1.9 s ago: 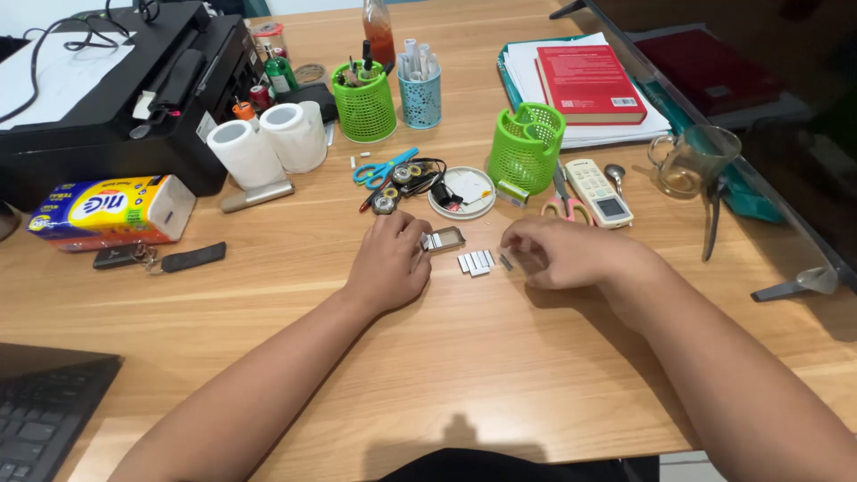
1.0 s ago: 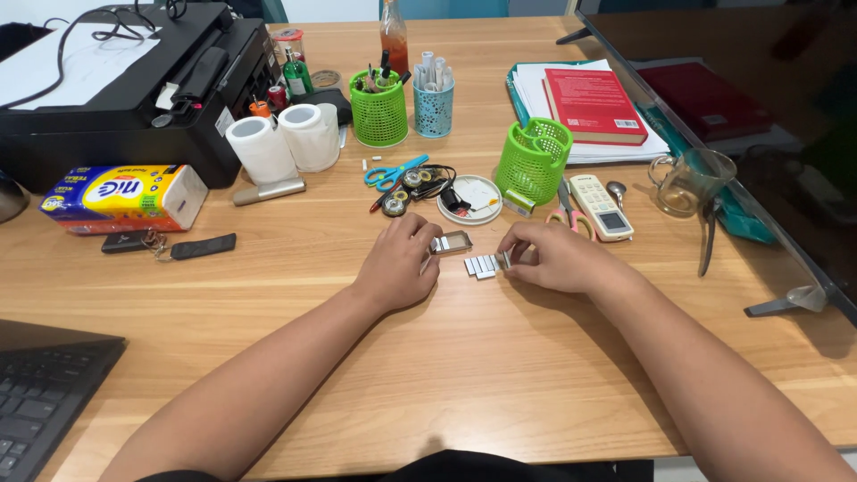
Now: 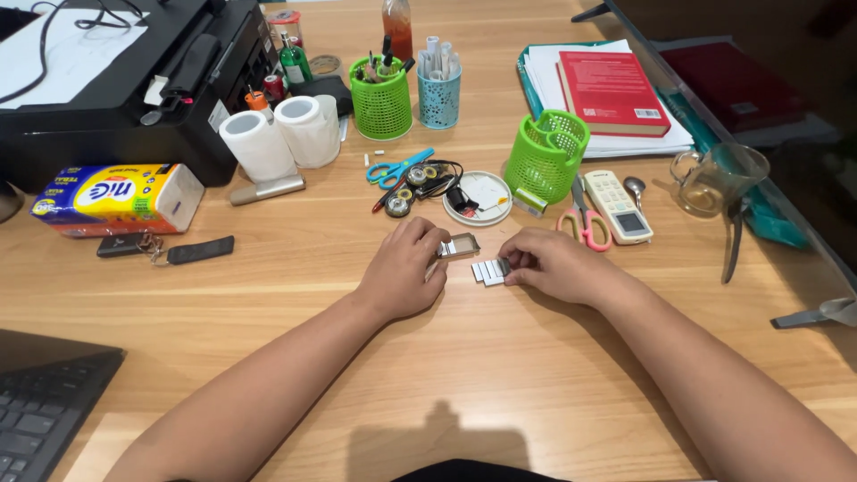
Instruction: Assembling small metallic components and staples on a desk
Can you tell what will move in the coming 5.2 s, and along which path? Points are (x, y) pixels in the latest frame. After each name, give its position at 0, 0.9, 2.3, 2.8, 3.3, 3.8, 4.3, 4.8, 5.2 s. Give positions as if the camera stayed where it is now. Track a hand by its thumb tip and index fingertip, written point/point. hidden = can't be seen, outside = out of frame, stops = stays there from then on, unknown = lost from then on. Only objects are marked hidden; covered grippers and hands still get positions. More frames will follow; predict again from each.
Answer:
small open cardboard staple box: (459, 246) (460, 246) (462, 243) (485, 247) (486, 250) (486, 251) (485, 255) (482, 251) (467, 237)
silver staple strip: hidden hidden hidden hidden hidden hidden hidden (504, 253) (529, 247)
left hand: (442, 265)/(447, 240) (441, 268)/(446, 241) (442, 261)/(446, 241) (464, 269)/(465, 261) (466, 273)/(463, 270) (466, 274)/(463, 272) (469, 278)/(463, 273) (465, 274)/(458, 266) (454, 259)/(444, 252)
right hand: (508, 280)/(504, 257) (514, 278)/(501, 254) (507, 274)/(494, 253) (487, 262)/(484, 250) (487, 267)/(487, 250) (486, 272)/(490, 259) (493, 269)/(499, 258) (503, 254)/(507, 249) (538, 259)/(526, 244)

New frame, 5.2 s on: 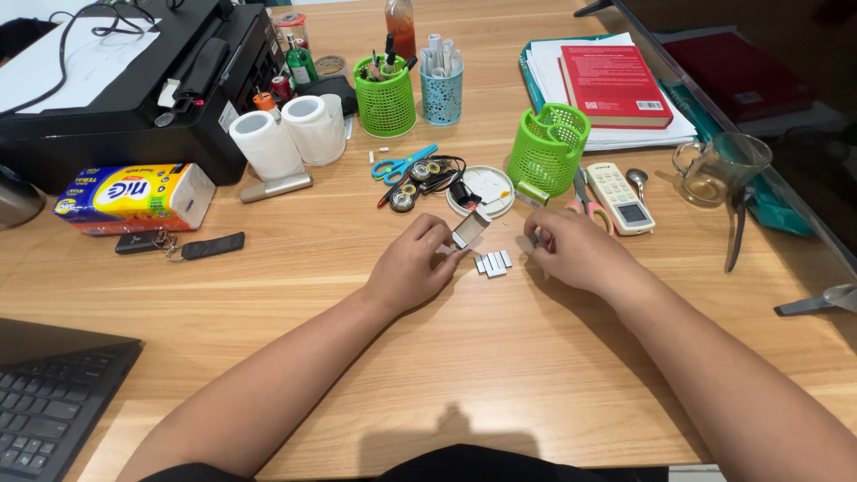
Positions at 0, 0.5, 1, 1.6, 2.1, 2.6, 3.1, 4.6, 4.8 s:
silver staple strip: (532, 240) (520, 247) (518, 254) stops
right hand: (540, 252)/(529, 237) (527, 258)/(522, 243) (541, 244)/(525, 249) (529, 265)/(521, 247) (521, 267)/(516, 251) (530, 259)/(516, 240) (522, 266)/(515, 250) (539, 253)/(524, 238) (536, 250)/(521, 238)

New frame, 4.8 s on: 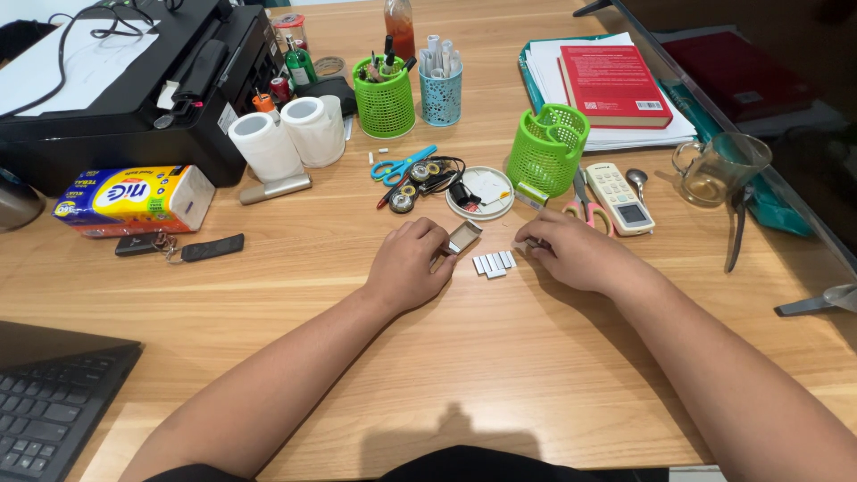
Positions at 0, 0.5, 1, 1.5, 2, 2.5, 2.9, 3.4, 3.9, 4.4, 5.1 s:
right hand: (535, 250)/(521, 238) (537, 246)/(525, 236) (539, 244)/(523, 228) (522, 258)/(509, 242) (516, 260)/(510, 246) (512, 251)/(510, 239) (618, 325)/(607, 340) unknown

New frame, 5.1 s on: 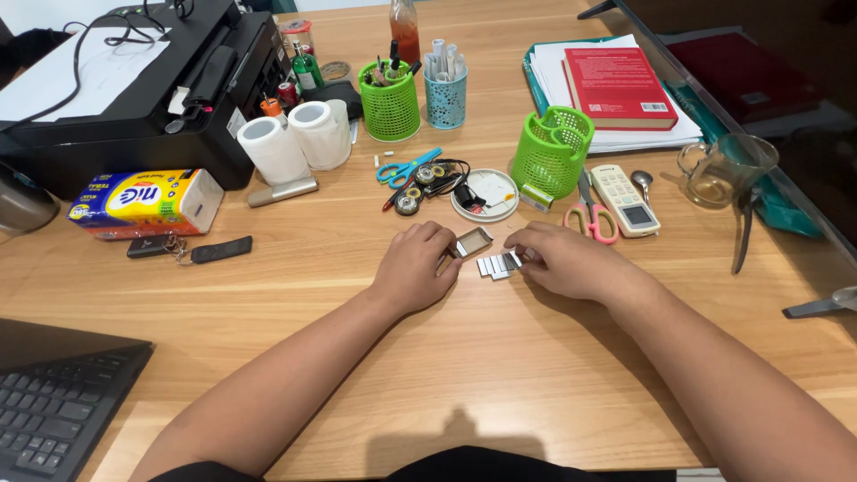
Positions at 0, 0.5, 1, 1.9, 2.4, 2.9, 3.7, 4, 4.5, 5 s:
small open cardboard staple box: (473, 242) (473, 242) (473, 242) (471, 238) (472, 239) (486, 239) (492, 242) (492, 241) (461, 236) (463, 238)
silver staple strip: hidden hidden (538, 247) (522, 256) (519, 257) hidden hidden hidden (520, 258) (520, 258)
left hand: (457, 264)/(452, 249) (457, 264)/(452, 249) (455, 260)/(455, 238) (458, 256)/(462, 240) (456, 258)/(460, 235) (471, 262)/(468, 237) (480, 268)/(477, 251) (477, 266)/(477, 249) (451, 257)/(447, 235) (452, 258)/(446, 235)
right hand: (526, 268)/(514, 250) (522, 270)/(513, 254) (551, 255)/(532, 233) (527, 264)/(522, 248) (533, 260)/(522, 248) (494, 256)/(489, 240) (488, 267)/(484, 247) (488, 263)/(482, 249) (533, 242)/(523, 227) (553, 249)/(541, 235)

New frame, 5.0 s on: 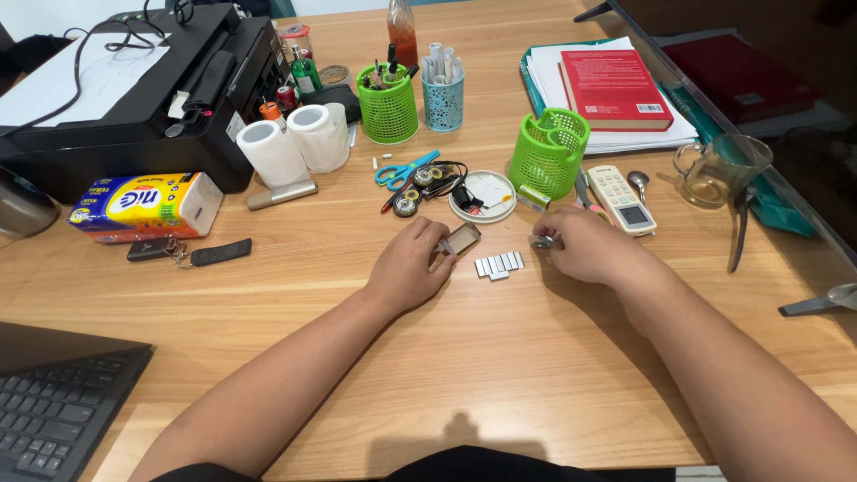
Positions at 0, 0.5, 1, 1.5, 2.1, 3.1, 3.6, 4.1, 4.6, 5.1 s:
silver staple strip: (542, 242) (533, 247) (527, 255) (524, 254) hidden hidden (541, 245) (534, 249) (528, 251) (528, 255)
left hand: (451, 260)/(445, 236) (453, 260)/(446, 238) (453, 260)/(447, 238) (452, 262)/(447, 239) (452, 261)/(448, 238) (452, 262)/(448, 238) (451, 262)/(448, 239) (451, 263)/(451, 240) (460, 275)/(463, 255) (454, 267)/(458, 243)
right hand: (552, 249)/(539, 236) (547, 253)/(528, 239) (539, 269)/(529, 258) (530, 270)/(524, 257) (530, 268)/(514, 246) (525, 267)/(511, 248) (551, 255)/(535, 238) (543, 254)/(530, 245) (540, 257)/(530, 246) (539, 264)/(528, 248)

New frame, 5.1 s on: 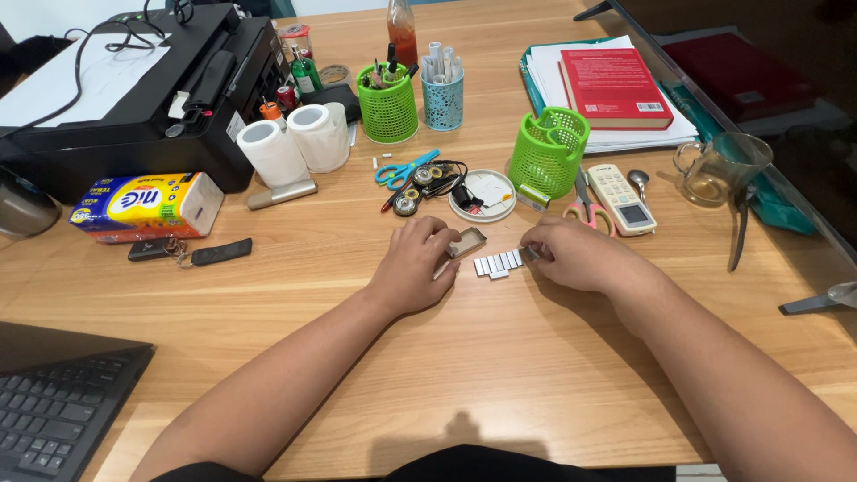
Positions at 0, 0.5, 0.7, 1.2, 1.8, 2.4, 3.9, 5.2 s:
left hand: (454, 266)/(457, 241) (452, 268)/(457, 242) (453, 267)/(458, 242) (453, 267)/(458, 242) (453, 267)/(458, 242) (454, 267)/(458, 242) (454, 268)/(459, 243) (463, 282)/(472, 272)
right hand: (539, 262)/(528, 246) (531, 264)/(522, 244) (517, 272)/(501, 262) (513, 282)/(501, 274) (515, 292)/(506, 282) (539, 264)/(537, 244) (534, 268)/(521, 246) (525, 267)/(518, 250)

